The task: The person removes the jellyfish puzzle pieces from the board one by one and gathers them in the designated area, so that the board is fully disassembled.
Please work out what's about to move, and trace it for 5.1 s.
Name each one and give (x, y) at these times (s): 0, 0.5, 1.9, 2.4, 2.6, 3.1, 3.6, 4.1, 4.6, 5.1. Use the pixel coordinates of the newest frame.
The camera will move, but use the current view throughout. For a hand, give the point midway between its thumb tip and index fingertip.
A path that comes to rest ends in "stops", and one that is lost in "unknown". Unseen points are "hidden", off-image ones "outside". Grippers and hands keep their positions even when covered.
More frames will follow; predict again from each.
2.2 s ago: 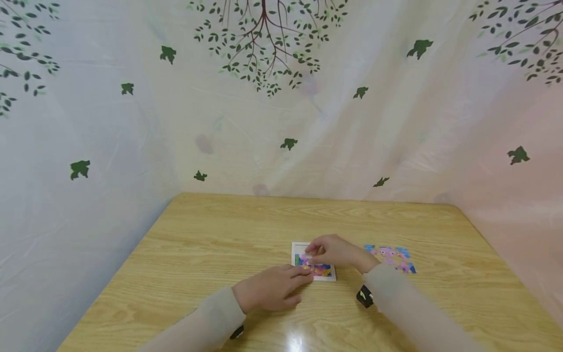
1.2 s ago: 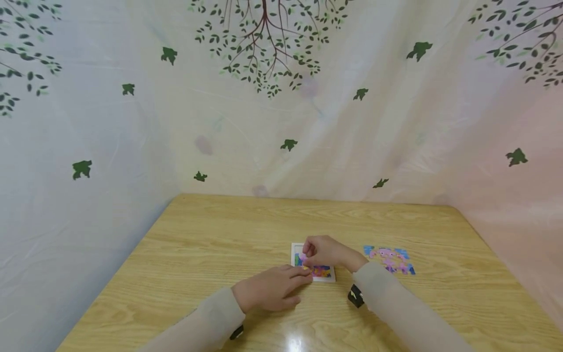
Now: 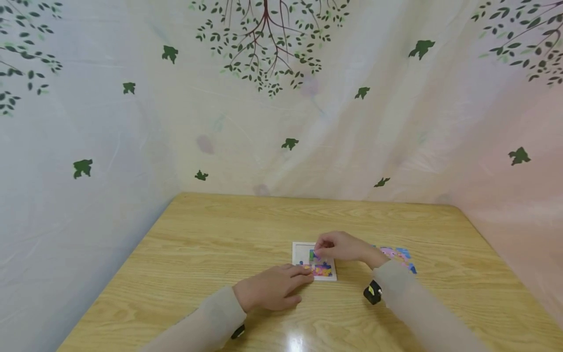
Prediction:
green and purple puzzle piece: (316, 256) (351, 256) (373, 263) stops
right hand: (317, 253) (353, 254) (372, 259) (364, 257) (355, 258) (328, 265) (327, 268) (327, 268) (328, 267) (337, 261)

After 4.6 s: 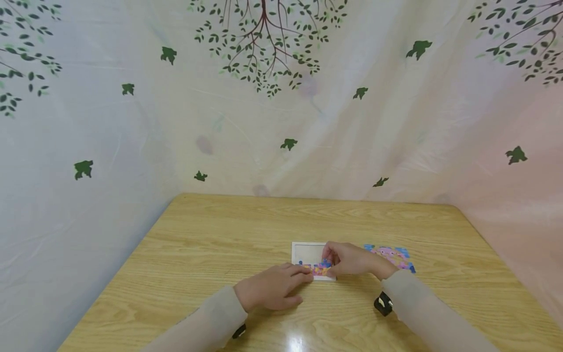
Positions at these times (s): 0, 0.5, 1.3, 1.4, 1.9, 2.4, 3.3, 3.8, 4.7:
orange and blue corner puzzle piece: (325, 268) (335, 266) (397, 275) (402, 276) (410, 279) (412, 281) stops
right hand: (327, 267) (335, 260) (397, 269) (403, 271) (409, 275) (411, 277) (400, 264) (372, 262) (318, 268)

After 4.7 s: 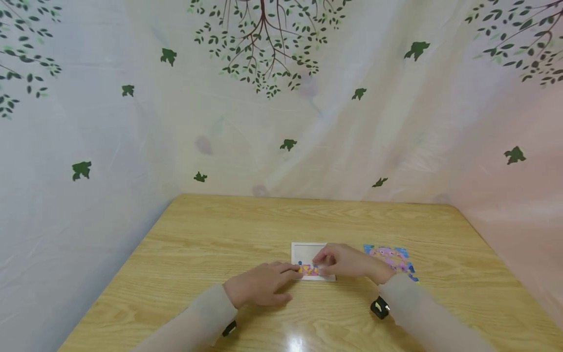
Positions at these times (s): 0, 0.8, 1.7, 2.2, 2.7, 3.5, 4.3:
pink and orange edge puzzle piece: (312, 270) (312, 271) (326, 268) (359, 271) (387, 277) (391, 279) (395, 279)
right hand: (318, 268) (312, 270) (327, 266) (360, 269) (388, 275) (391, 275) (387, 271)

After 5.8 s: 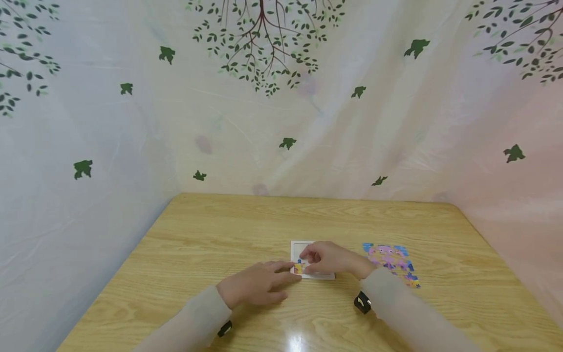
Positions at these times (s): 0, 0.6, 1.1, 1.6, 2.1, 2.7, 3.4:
yellow-orange corner puzzle piece with blue tab: (299, 267) (299, 267) (300, 267) (306, 266) (339, 267) (371, 274) (375, 277)
right hand: (303, 265) (302, 266) (301, 263) (306, 261) (334, 263) (370, 268) (371, 271)

